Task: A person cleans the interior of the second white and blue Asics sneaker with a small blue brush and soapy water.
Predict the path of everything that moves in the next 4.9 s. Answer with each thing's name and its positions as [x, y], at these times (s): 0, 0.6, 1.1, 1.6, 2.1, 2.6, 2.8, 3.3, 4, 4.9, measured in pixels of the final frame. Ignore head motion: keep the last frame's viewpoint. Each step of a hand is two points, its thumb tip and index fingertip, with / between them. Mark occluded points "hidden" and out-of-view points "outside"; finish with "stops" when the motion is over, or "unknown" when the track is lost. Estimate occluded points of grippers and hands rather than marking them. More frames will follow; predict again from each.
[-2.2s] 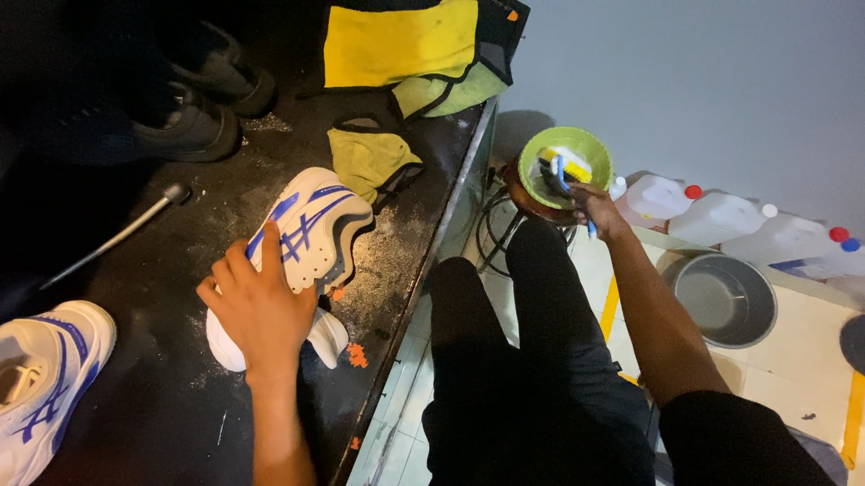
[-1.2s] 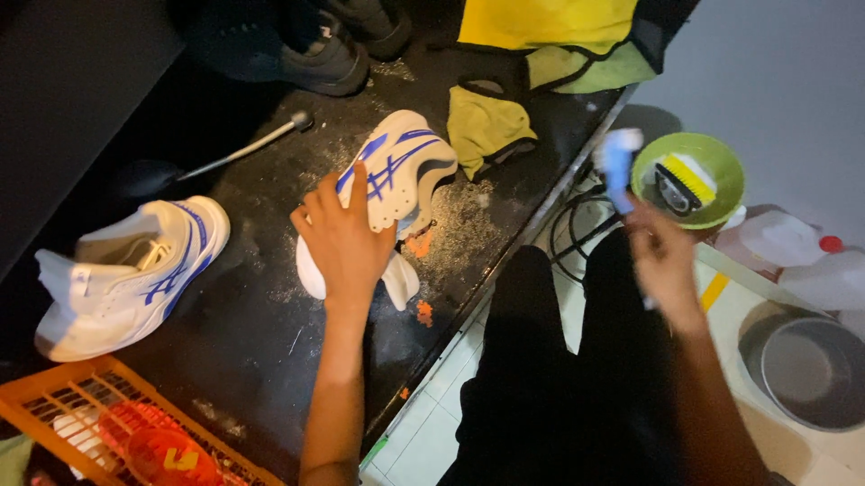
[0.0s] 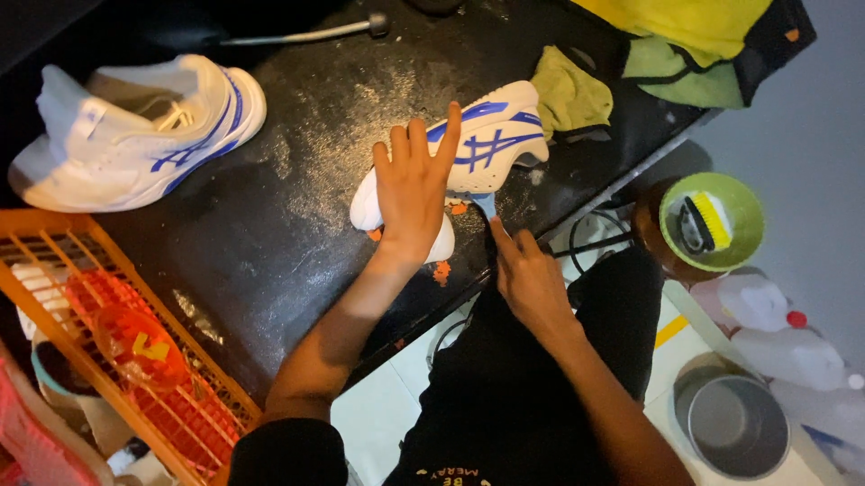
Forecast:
small blue brush: [495, 225] [478, 219] [483, 208] [500, 202] [499, 208] [526, 210] [516, 217] [516, 227] [500, 233] [543, 181]
left hand: [419, 143]/[453, 105] [418, 149]/[442, 103] [410, 146]/[436, 96] [426, 162]/[437, 93] [422, 159]/[441, 97] [425, 152]/[447, 102] [431, 151]/[453, 103] stops
right hand: [503, 255]/[492, 220] [481, 247]/[474, 207] [481, 226]/[478, 185] [503, 241]/[496, 192] [515, 260]/[501, 206] [547, 248]/[523, 205] [530, 249]/[506, 206] [538, 267]/[514, 221] [511, 272]/[496, 225] [541, 222]/[541, 168]

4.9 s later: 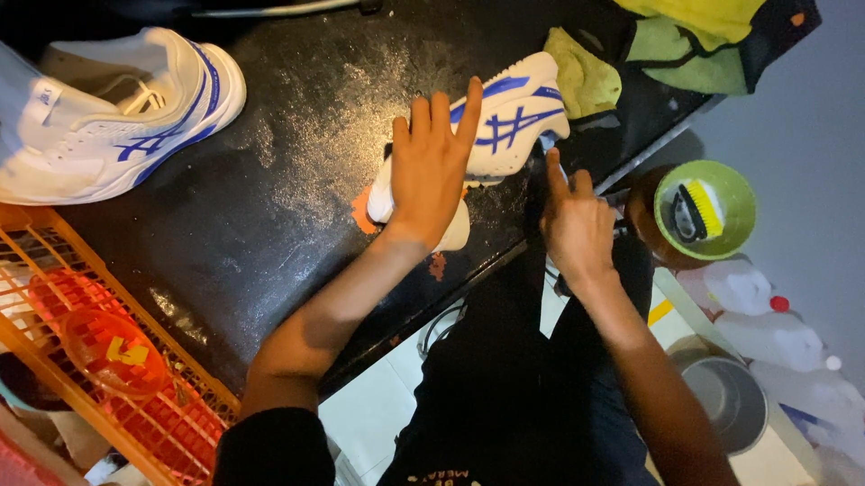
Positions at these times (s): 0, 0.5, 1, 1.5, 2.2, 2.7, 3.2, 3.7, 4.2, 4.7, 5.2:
small blue brush: [557, 165] [521, 203] [528, 214] [547, 186] [548, 215] [574, 207] [532, 226] [530, 214] [562, 168] [511, 215] [553, 196]
right hand: [552, 207]/[555, 151] [519, 231]/[513, 179] [536, 247]/[521, 199] [547, 232]/[541, 180] [551, 260]/[538, 213] [583, 243]/[567, 204] [549, 270]/[526, 220] [535, 251]/[526, 212] [554, 211]/[558, 157] [518, 252]/[502, 205] [560, 235]/[550, 185]

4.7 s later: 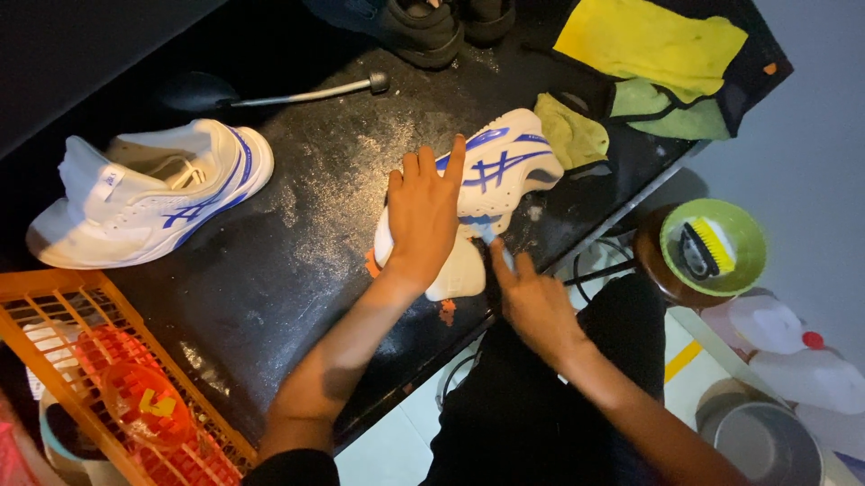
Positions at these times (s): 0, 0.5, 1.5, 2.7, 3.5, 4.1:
white and blue Asics sneaker: [468, 192] [470, 189] [469, 189] [455, 208] [454, 216] [444, 177]
small blue brush: [503, 252] [539, 233] [501, 273] [582, 303] [590, 315] [597, 301]
left hand: [441, 185]/[457, 140] [440, 187]/[460, 140] [440, 179]/[464, 138] [439, 207]/[455, 164] [445, 206]/[453, 171] [430, 194]/[431, 138]
right hand: [513, 286]/[494, 244] [550, 268]/[536, 223] [512, 309]/[496, 266] [593, 320]/[577, 296] [598, 323]/[571, 296] [600, 304]/[578, 288]

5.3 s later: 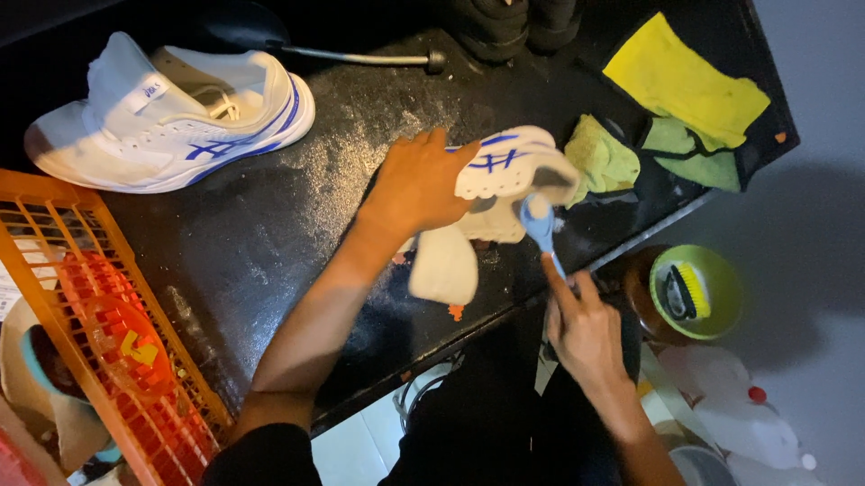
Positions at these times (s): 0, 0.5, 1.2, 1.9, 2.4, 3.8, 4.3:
white and blue Asics sneaker: [480, 189] [467, 202] [486, 197] [494, 203] [486, 207] [458, 211] [453, 201]
small blue brush: [554, 259] [567, 274] [586, 299] [678, 302] [662, 296] [718, 315] [720, 319]
left hand: [473, 200]/[480, 151] [463, 178]/[463, 172] [469, 160]/[482, 124] [460, 237]/[473, 206] [459, 237]/[464, 207] [460, 227]/[449, 225] [457, 232]/[465, 221]
right hand: [556, 297]/[546, 270] [573, 301]/[565, 269] [591, 316]/[583, 297] [667, 311]/[681, 312] [657, 310]/[675, 298] [708, 330]/[716, 319] [710, 331]/[715, 323]

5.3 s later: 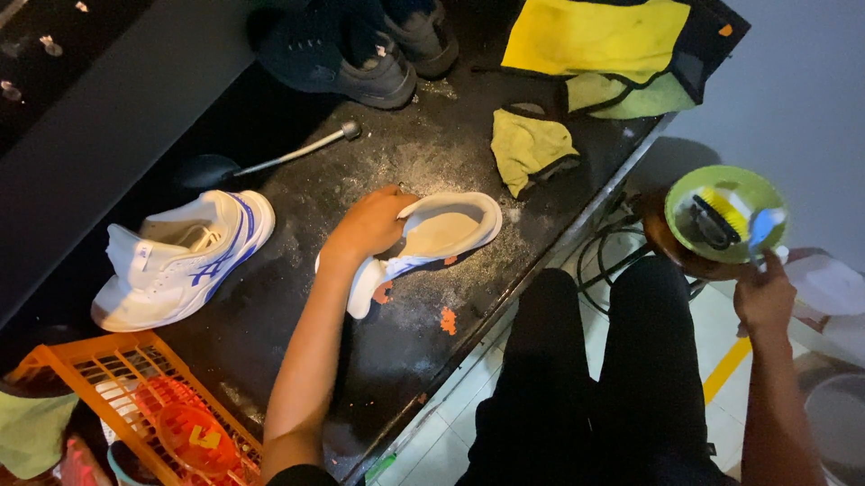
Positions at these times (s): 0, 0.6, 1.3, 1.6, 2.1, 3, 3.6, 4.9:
white and blue Asics sneaker: [412, 243] [397, 200] [401, 205] [403, 211] [404, 208] [403, 222] [399, 226] [413, 222]
small blue brush: [758, 248] [761, 244] [507, 265] [459, 234] [469, 238] [487, 225] [454, 260] [489, 241]
left hand: [400, 220]/[419, 218] [409, 217]/[387, 155] [412, 237]/[394, 163] [412, 232]/[403, 164] [417, 234]/[402, 157] [404, 222]/[398, 171] [404, 223]/[399, 176] [413, 244]/[408, 169]
right hand: [746, 266]/[758, 249] [747, 268]/[762, 244] [524, 284]/[510, 264] [463, 254]/[452, 228] [479, 267]/[463, 237] [497, 255]/[485, 221] [463, 289]/[456, 259] [509, 271]/[488, 241]

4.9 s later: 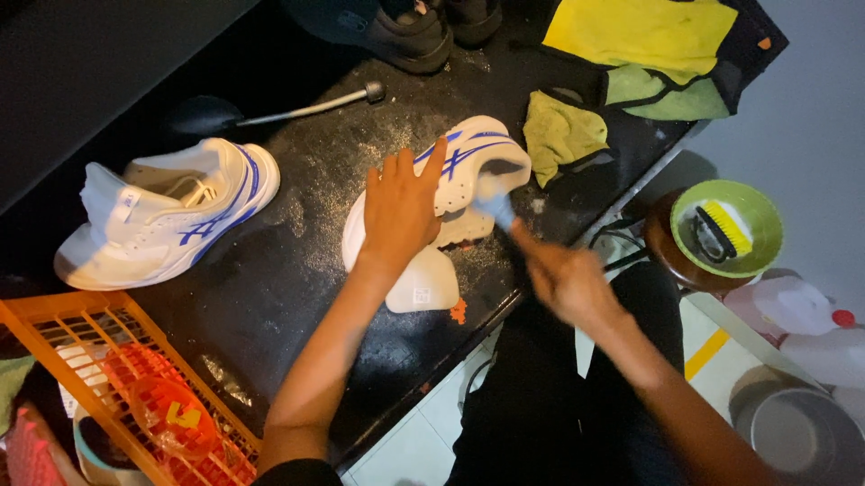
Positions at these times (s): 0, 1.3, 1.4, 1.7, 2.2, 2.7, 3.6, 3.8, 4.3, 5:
white and blue Asics sneaker: [438, 200] [457, 207] [458, 208] [461, 207] [462, 206] [456, 202] [409, 173] [403, 174] stops
small blue brush: [516, 229] [536, 222] [509, 257] [532, 228] [498, 258] [524, 260] [555, 112] [467, 185] [440, 172] [434, 180]
small olive-yellow cloth with black trim: [564, 134] [564, 134] [564, 134] [564, 134] [564, 134] [564, 134] [528, 137] [448, 188] [456, 146] hidden
left hand: [432, 224]/[442, 142] [446, 196]/[466, 154] [447, 191]/[468, 154] [454, 192]/[475, 158] [458, 192]/[472, 159] [447, 197]/[460, 149] [406, 188]/[393, 110] [407, 194]/[391, 117] [412, 193]/[378, 137] [399, 156]/[399, 115]
right hand: [534, 262]/[516, 229] [539, 257]/[530, 210] [517, 278]/[505, 237] [530, 257]/[521, 217] [502, 289]/[489, 247] [536, 280]/[529, 253] [558, 137]/[558, 122] [466, 167]/[469, 154] [464, 172]/[477, 133] [454, 194]/[436, 160]

